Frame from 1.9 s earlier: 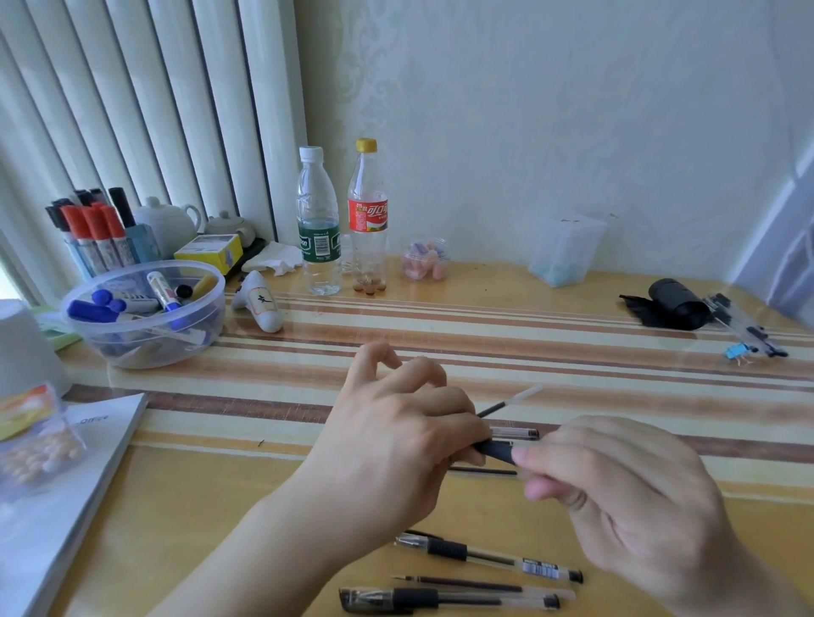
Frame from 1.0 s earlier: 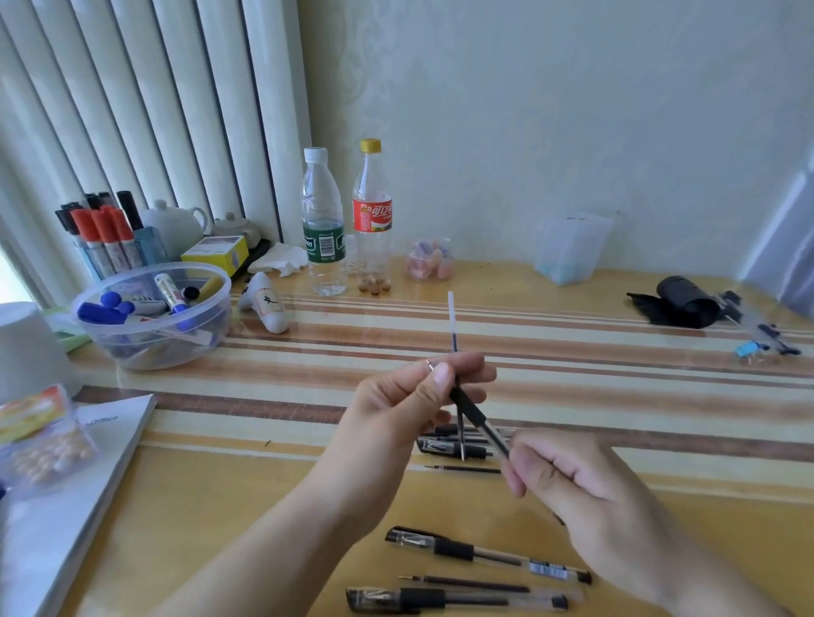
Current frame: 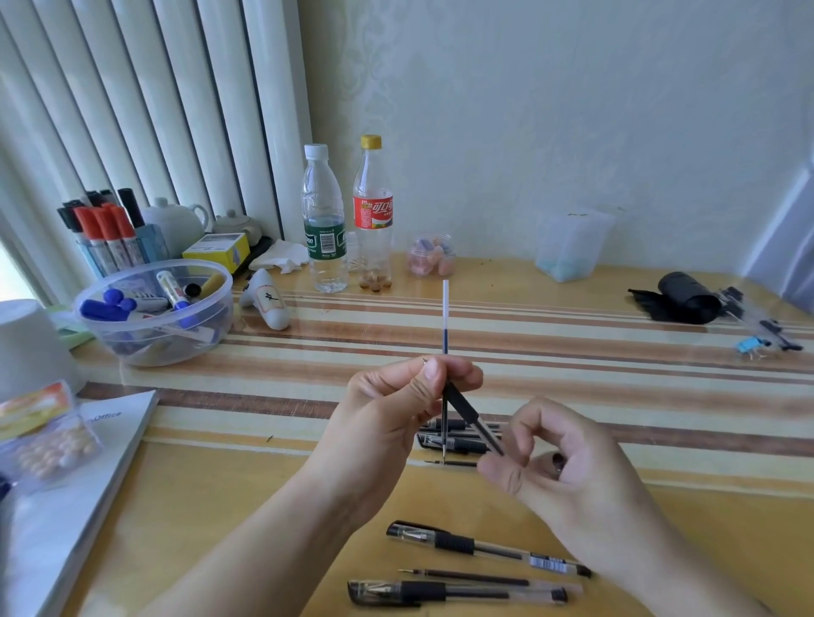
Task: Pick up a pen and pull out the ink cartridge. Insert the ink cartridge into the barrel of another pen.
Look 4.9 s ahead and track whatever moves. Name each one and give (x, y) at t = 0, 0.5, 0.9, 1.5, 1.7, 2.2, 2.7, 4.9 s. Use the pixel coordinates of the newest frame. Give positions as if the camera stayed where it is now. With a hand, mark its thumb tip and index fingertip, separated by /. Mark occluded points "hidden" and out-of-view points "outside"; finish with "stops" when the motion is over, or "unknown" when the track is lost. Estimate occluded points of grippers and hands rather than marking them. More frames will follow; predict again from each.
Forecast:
clear gel pen with black grip: (491, 440) (496, 443) (505, 442) (517, 448) (547, 433) (593, 447) (567, 442) hidden
thin ink cartridge: (445, 371) (449, 378) (413, 352) (397, 339) (375, 329) (489, 442) (475, 387) hidden
thin ink cartridge: hidden hidden (448, 380) (444, 381) (395, 384) (416, 525) (464, 457) hidden
left hand: (443, 369)/(472, 376) (452, 373)/(476, 382) (429, 344)/(441, 349) (404, 334)/(425, 346) (370, 329)/(386, 336) (460, 439)/(462, 460) (463, 377)/(485, 401) unknown
right hand: (482, 464)/(510, 472) (482, 471)/(472, 420) (489, 460)/(473, 437) (490, 464)/(482, 449) (519, 450)/(514, 439) (534, 430)/(524, 430) (510, 424)/(497, 437) unknown

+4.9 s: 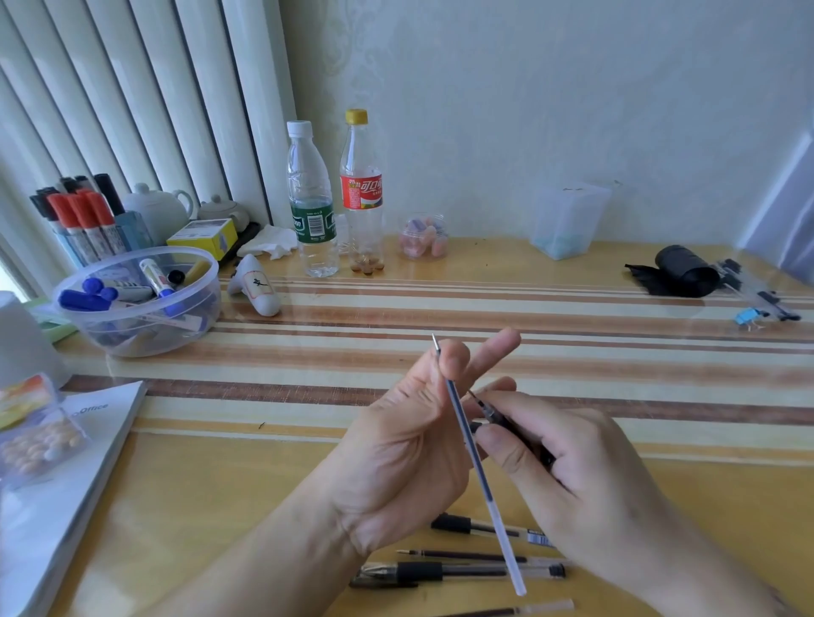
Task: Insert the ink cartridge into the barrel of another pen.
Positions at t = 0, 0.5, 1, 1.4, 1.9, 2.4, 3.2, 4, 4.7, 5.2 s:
clear gel pen with black grip: hidden (535, 443) (517, 431) (554, 396) (498, 382) (482, 415) (478, 420) (474, 411) (465, 385) (472, 389)
thin ink cartridge: hidden (495, 489) (501, 493) (482, 481) (438, 471) (410, 483) (410, 484) (468, 422) (458, 403) (462, 409)
clear pen cap with black clip: hidden hidden hidden hidden hidden (624, 406) hidden hidden (570, 389) (567, 373)

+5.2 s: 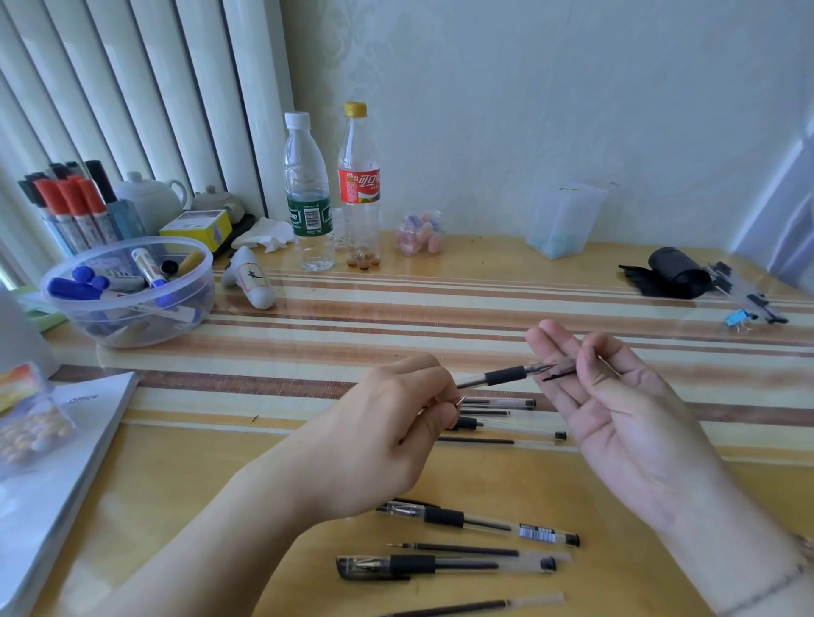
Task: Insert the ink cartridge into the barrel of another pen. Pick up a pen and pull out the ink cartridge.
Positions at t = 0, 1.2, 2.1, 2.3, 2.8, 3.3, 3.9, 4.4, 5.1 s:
clear gel pen with black grip: (468, 384) (578, 360) (494, 504) (494, 504) (500, 494) (505, 508) stops
thin ink cartridge: (458, 403) (409, 397) (502, 442) (488, 492) (508, 474) (504, 522) stops
clear gel pen with black grip: (481, 426) (481, 426) (481, 426) (481, 426) (481, 426) (481, 426) (495, 357) (469, 413) (476, 389)
clear pen cap with black clip: (562, 370) (599, 278) (426, 495) (426, 495) (429, 485) (433, 495) (428, 500) stops
clear pen cap with black clip: hidden (429, 420) hidden hidden hidden hidden (441, 308) (508, 408) (504, 362)
left hand: (448, 401)/(452, 424) (405, 327)/(424, 351) (440, 421)/(451, 415) (442, 432)/(456, 426) (446, 487)/(457, 451) (431, 487)/(457, 475) (418, 327)/(424, 312) (499, 407)/(492, 403) (504, 373)/(495, 420)
right hand: (574, 355)/(586, 348) (579, 355)/(552, 334) (495, 460)/(503, 474) (485, 500)/(476, 480) (511, 474)/(521, 483) (516, 440)/(521, 436) (524, 387)/(518, 390) (515, 418)/(490, 384) (434, 469)/(424, 418)

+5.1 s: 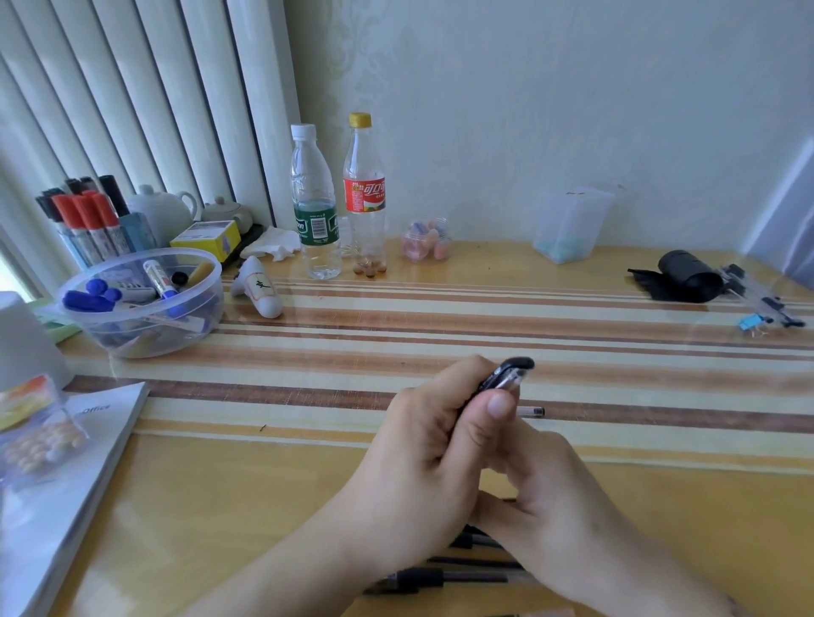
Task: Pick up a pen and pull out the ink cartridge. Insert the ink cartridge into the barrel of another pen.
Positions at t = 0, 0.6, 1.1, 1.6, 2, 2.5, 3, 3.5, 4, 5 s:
clear gel pen with black grip: (481, 401) (497, 381) (528, 383) (520, 410) (520, 414) (526, 416) (524, 408) (536, 408) (571, 455) (612, 430)
thin ink cartridge: hidden hidden hidden hidden hidden hidden hidden (461, 392) (415, 349) (483, 485)
thin ink cartridge: (511, 500) (511, 500) (511, 500) (511, 500) (511, 500) (511, 500) (511, 500) (511, 500) (511, 500) (553, 421)
clear pen cap with black clip: (509, 374) (405, 353) (407, 376) (410, 397) (418, 402) (430, 407) (403, 387) (390, 373) (330, 337) (400, 444)
left hand: (509, 385)/(501, 432) (437, 364)/(453, 356) (400, 361)/(434, 361) (449, 382)/(448, 397) (454, 388)/(428, 421) (464, 395)/(417, 429) (448, 371)/(409, 417) (419, 378)/(423, 400) (356, 338)/(362, 359) (433, 472)/(427, 475)
right hand: (440, 481)/(430, 430) (530, 397)/(499, 379) (541, 388)/(520, 383) (540, 396)/(529, 446) (532, 402)/(511, 420) (532, 406)/(519, 422) (521, 415)/(539, 402) (535, 411)/(525, 413) (539, 505)/(553, 486) (583, 435)/(594, 448)

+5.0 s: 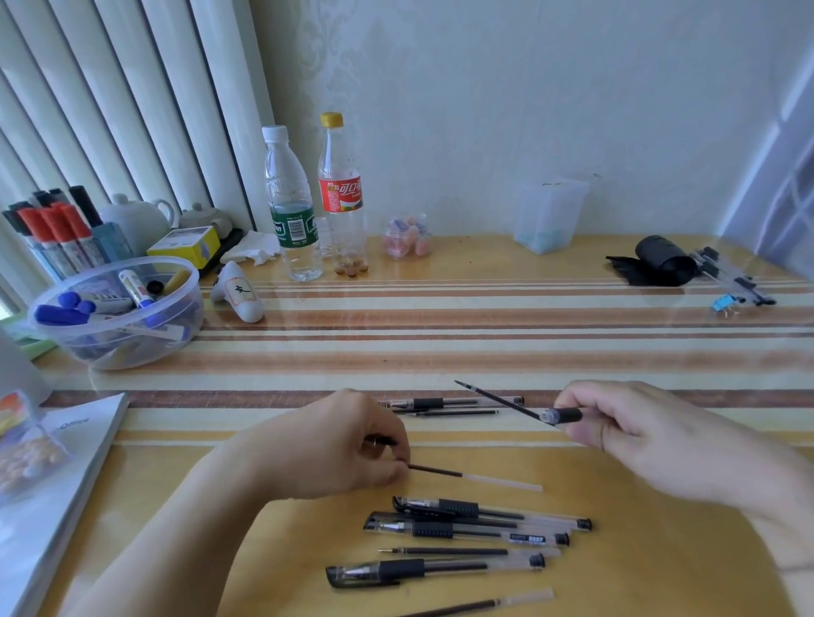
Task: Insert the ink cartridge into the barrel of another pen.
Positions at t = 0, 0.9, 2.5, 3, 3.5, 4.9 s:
clear gel pen with black grip: (585, 415) (519, 445) hidden hidden (553, 406) (556, 411)
thin ink cartridge: (519, 408) (474, 445) (436, 390) (438, 393) (440, 384) (440, 400)
clear pen cap with black clip: (380, 440) (420, 459) (370, 413) (371, 415) (368, 406) (375, 423)
left hand: (413, 465)/(409, 469) (430, 468)/(427, 475) (388, 422)/(397, 418) (394, 422)/(400, 420) (393, 420)/(404, 412) (389, 431)/(393, 431)
right hand: (559, 421)/(570, 433) (518, 437)/(519, 456) unknown

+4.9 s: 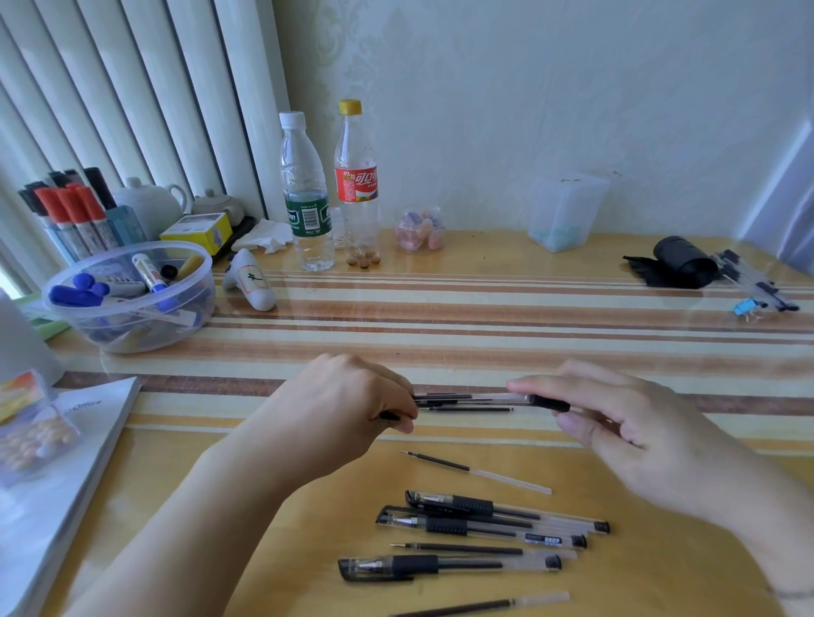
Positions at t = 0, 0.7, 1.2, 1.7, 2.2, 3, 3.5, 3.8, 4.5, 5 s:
clear gel pen with black grip: (579, 411) (557, 411) (544, 410) (545, 415) (535, 429) (531, 429) (530, 441) (526, 452) (535, 401) (524, 409)
thin ink cartridge: (458, 396) (483, 385) (476, 380) hidden hidden hidden hidden hidden hidden hidden
clear pen cap with black clip: (389, 416) (417, 418) (403, 389) (407, 394) (424, 409) hidden hidden hidden (440, 381) (452, 403)
left hand: (403, 425)/(407, 425) (460, 400)/(459, 401) (457, 386)/(465, 371) (459, 392)/(469, 380) (467, 417)/(474, 398) (477, 415)/(468, 423) (475, 425)/(464, 447) (456, 427)/(452, 449) (444, 394)/(438, 382) (458, 405)/(459, 399)
right hand: (553, 421)/(502, 391) (517, 409)/(489, 396) (510, 413)/(479, 378) (505, 417)/(476, 381) (503, 438)/(497, 426) (503, 423)/(498, 424) (498, 440)/(494, 437) (499, 432)/(497, 461) (526, 413)/(517, 399) (518, 423)/(507, 407)

